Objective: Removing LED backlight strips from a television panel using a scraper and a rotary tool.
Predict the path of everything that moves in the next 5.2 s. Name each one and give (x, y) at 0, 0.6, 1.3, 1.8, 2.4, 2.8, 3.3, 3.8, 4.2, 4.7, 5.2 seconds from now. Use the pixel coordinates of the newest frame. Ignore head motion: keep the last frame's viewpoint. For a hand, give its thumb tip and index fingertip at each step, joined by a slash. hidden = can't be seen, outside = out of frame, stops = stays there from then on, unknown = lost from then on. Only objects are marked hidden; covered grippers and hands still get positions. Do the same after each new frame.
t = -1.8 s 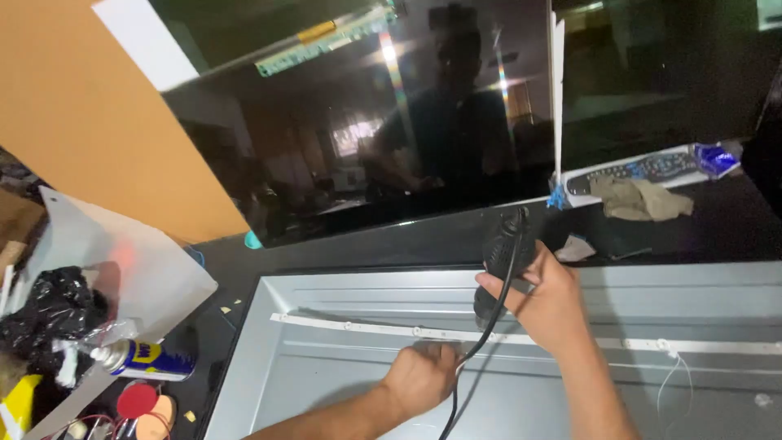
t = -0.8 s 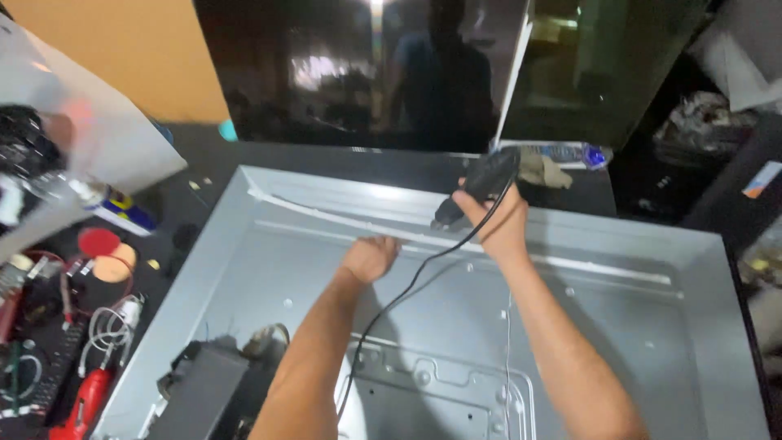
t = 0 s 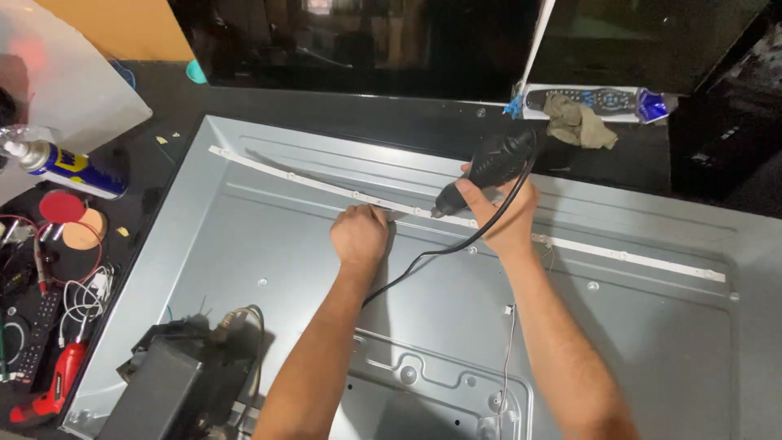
black corded rotary tool: (489, 169) (499, 167) (474, 162) (483, 153) stops
white LED backlight strip: (455, 221) (463, 215) (450, 207) (458, 207) (465, 201) (463, 202) (467, 200) (466, 200) (467, 199) (468, 198) (462, 205)
right hand: (459, 177)/(482, 163) (472, 172)/(488, 160) (449, 168)/(466, 153) (453, 165)/(472, 149) (459, 159)/(487, 142) stops

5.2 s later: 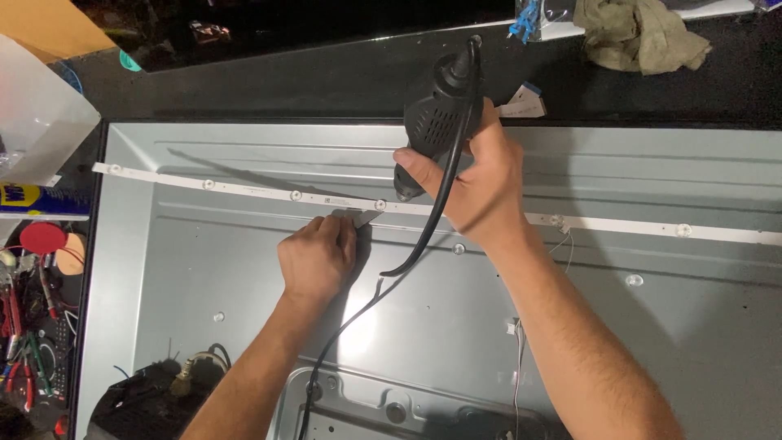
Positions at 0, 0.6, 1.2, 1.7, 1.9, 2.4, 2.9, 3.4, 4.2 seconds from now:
black corded rotary tool: (435, 122) (446, 117) (443, 116) (444, 116) (446, 116) (452, 108) stops
metal scraper: (362, 219) (366, 218) (368, 217) (369, 217) (370, 217) (372, 217) stops
left hand: (342, 223)/(336, 239) (345, 223)/(340, 238) (349, 222)/(343, 237) (351, 219)/(345, 238) (352, 219)/(346, 237) (356, 221)/(349, 236) (357, 219)/(352, 234) stops
right hand: (399, 147)/(442, 109) (406, 141)/(447, 110) (405, 142)/(444, 115) (405, 140)/(446, 114) (405, 138)/(448, 112) (410, 133)/(451, 104) (406, 134)/(449, 104) stops

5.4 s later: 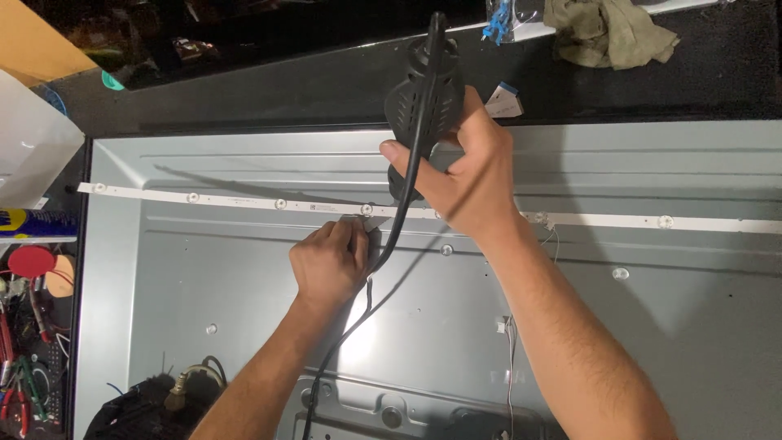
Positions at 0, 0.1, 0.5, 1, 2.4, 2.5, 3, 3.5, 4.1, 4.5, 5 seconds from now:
black corded rotary tool: (422, 112) (422, 112) (434, 107) (438, 109) (429, 120) (426, 121) (437, 120) (448, 113) (453, 106) stops
white LED backlight strip: (422, 214) (421, 214) (424, 213) (420, 215) (427, 214) (426, 214) (432, 215) (435, 214) (441, 213) (444, 213) (448, 212)
left hand: (357, 227)/(352, 240) (358, 227)/(353, 240) (357, 230)/(352, 242) (354, 249)/(345, 238) (358, 229)/(355, 240) (360, 231)/(356, 240) (360, 229)/(358, 237) (358, 234)/(353, 247) (360, 231)/(357, 244) (365, 232)/(361, 243) (379, 247)/(366, 248)
right hand: (380, 143)/(416, 117) (379, 143)/(417, 118) (393, 137)/(428, 111) (401, 146)/(433, 105) (393, 150)/(426, 122) (393, 151)/(426, 126) (401, 141)/(433, 116) (409, 134)/(444, 110) (414, 126)/(447, 102) stops

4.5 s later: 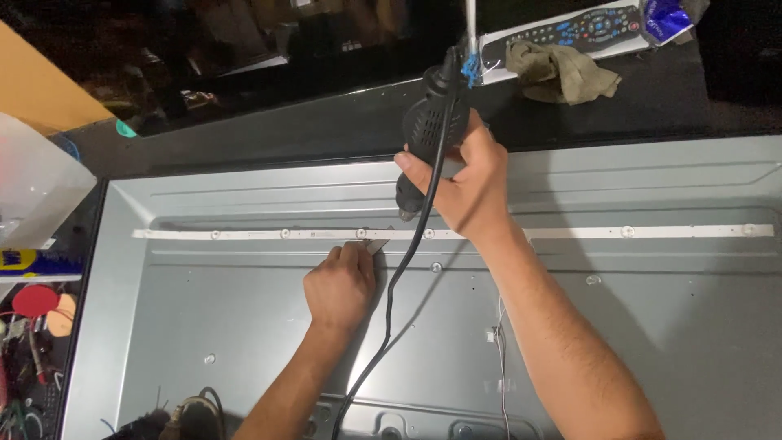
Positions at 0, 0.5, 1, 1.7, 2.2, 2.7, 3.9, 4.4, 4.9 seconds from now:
metal scraper: (374, 246) (374, 249) (373, 251) (371, 245) (387, 252) (389, 250) (395, 247) stops
left hand: (359, 254)/(355, 265) (373, 268)/(360, 270) (369, 270)/(355, 256) (360, 248)/(357, 256) (378, 268)/(381, 281) (381, 267)/(384, 284) (392, 264)/(395, 280) (393, 257)/(394, 275) (394, 258)/(396, 272)

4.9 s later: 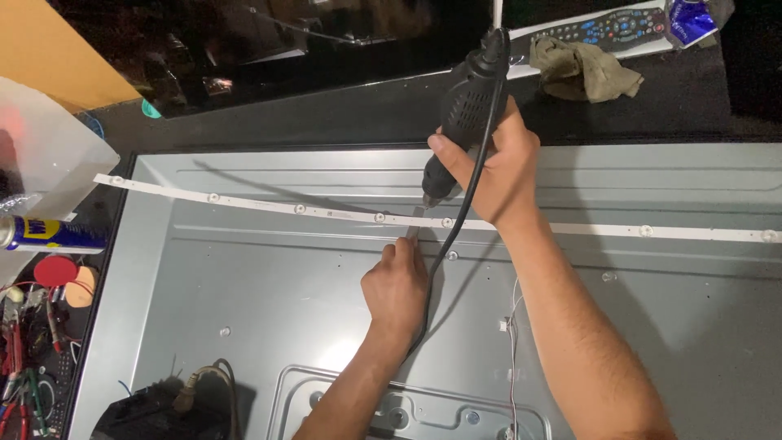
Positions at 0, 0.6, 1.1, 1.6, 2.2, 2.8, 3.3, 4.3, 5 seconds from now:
black corded rotary tool: (467, 117) (466, 122) (468, 124) (465, 122) (458, 124) (452, 131) (446, 129) (454, 121) (444, 137)
left hand: (410, 246)/(411, 260) (413, 255)/(411, 258) (414, 258)/(412, 263) (414, 260)/(410, 268) (403, 272)/(405, 270) (413, 266)/(410, 264) (417, 266)/(409, 266) (415, 261)/(400, 267) (402, 260)/(394, 259)
right hand: (433, 132)/(461, 117) (433, 135)/(461, 119) (433, 135)/(463, 118) (435, 137)/(466, 117) (431, 144)/(456, 123) (424, 148)/(451, 126) (419, 147)/(446, 129) (428, 135)/(449, 110) (424, 150)/(445, 134)

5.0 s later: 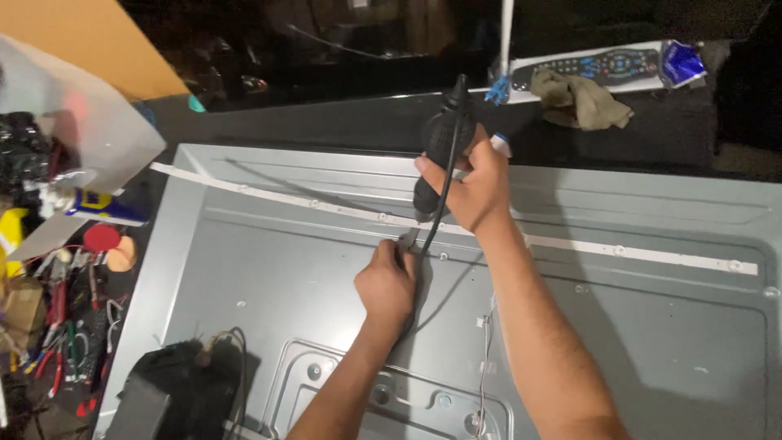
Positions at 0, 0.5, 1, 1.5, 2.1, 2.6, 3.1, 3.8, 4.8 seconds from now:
black corded rotary tool: (444, 149) (474, 138) (478, 135) (476, 135) (475, 133) (498, 129) stops
metal scraper: (407, 240) (412, 236) (414, 240) (418, 240) (416, 236) (423, 236) (427, 238) stops
left hand: (403, 255)/(396, 253) (402, 246)/(398, 252) (405, 255)/(402, 256) (409, 251)/(407, 253) (407, 243)/(406, 246) (414, 246)/(412, 250) (415, 250)/(415, 256) (417, 262)/(417, 259) (419, 262)/(418, 267)
right hand: (425, 159)/(445, 147) (445, 146)/(470, 133) (448, 146)/(472, 131) (446, 147)/(471, 131) (444, 148)/(470, 133) (471, 145)/(489, 122) stops

